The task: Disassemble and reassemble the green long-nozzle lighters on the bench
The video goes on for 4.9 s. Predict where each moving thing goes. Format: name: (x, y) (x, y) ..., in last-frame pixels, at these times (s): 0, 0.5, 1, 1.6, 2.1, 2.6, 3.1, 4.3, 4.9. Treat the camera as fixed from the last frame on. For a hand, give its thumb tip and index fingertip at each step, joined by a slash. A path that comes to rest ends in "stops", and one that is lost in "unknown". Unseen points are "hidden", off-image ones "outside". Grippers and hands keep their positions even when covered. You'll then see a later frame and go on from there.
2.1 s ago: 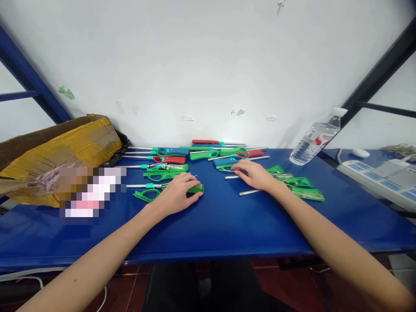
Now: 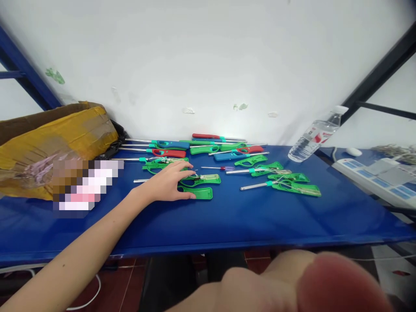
left hand: (194, 197)/(196, 176) (197, 202)/(199, 178) (191, 182)/(194, 168) (187, 180)/(189, 175) (187, 177)/(188, 172) (199, 168)/(200, 167) (191, 179)/(193, 173) (192, 180)/(193, 176) (194, 181)/(197, 178)

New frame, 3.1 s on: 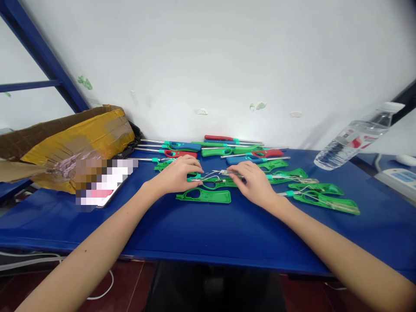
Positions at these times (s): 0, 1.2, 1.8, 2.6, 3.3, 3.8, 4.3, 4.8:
left hand: (202, 183)/(204, 176) (203, 183)/(203, 179) (205, 185)/(208, 182) (207, 186)/(208, 183) (205, 183)/(207, 181) (206, 185)/(208, 180) (206, 184)/(210, 182) (207, 186)/(210, 177)
right hand: (231, 174)/(226, 172) (225, 181)/(221, 182) (231, 177)/(226, 176) (229, 178)/(229, 177) (232, 178)/(232, 179) (233, 179)/(229, 176) (227, 183)/(224, 186) (226, 179)/(223, 181)

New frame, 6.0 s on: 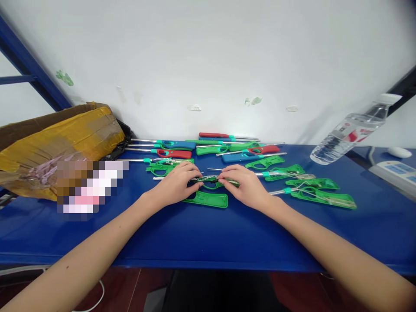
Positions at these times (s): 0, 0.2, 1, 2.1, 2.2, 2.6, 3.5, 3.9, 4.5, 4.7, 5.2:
left hand: (203, 184)/(203, 180) (199, 180)/(200, 180) (198, 181)/(198, 180) (194, 178)/(197, 180) (194, 178)/(198, 180) (195, 179)/(198, 180) (193, 182)/(196, 180) (192, 183)/(195, 181) (193, 182)/(195, 181) (194, 181)/(195, 181) (189, 175)/(192, 172)
right hand: (221, 181)/(216, 182) (223, 182)/(218, 180) (227, 173)/(225, 172) (220, 181)/(213, 179) (221, 179)/(213, 177) (220, 182)/(213, 180) (219, 185)/(215, 184) stops

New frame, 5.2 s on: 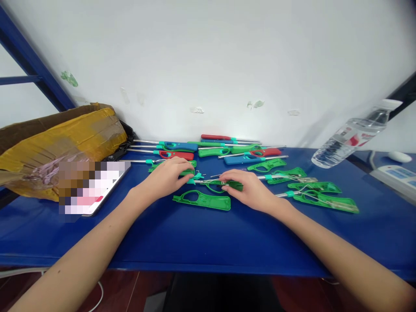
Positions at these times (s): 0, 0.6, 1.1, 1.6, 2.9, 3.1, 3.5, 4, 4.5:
left hand: (192, 176)/(195, 173) (198, 176)/(200, 173) (197, 176)/(196, 179) (197, 175)/(196, 179) (196, 173)/(193, 176) (200, 176)/(197, 177) (211, 192)/(213, 186) (210, 191)/(213, 185) (209, 189)/(214, 184)

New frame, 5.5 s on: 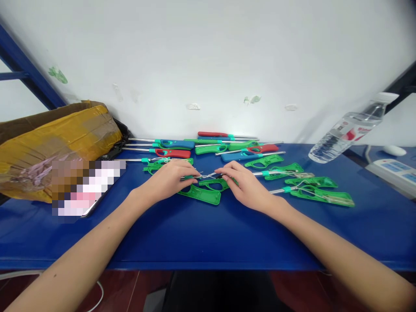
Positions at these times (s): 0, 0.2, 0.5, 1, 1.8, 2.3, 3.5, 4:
left hand: (198, 181)/(201, 179) (199, 184)/(203, 181) (200, 184)/(203, 182) (199, 184)/(203, 181) (197, 184)/(200, 182) (197, 184)/(199, 182) (203, 186)/(208, 185) (203, 185)/(206, 188)
right hand: (225, 177)/(214, 174) (226, 179)/(215, 178) (226, 181)/(215, 180) (226, 180)/(215, 178) (227, 180)/(217, 178) (224, 183)/(215, 179) (221, 190)/(214, 185) (223, 192)/(215, 190)

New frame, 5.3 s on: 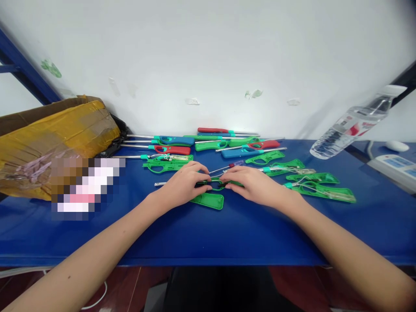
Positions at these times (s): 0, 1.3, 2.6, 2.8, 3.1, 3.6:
right hand: (228, 185)/(220, 184) (232, 182)/(225, 186) (237, 188)/(225, 188) (238, 189)/(224, 188) (231, 189)/(223, 188) (227, 183)/(225, 184)

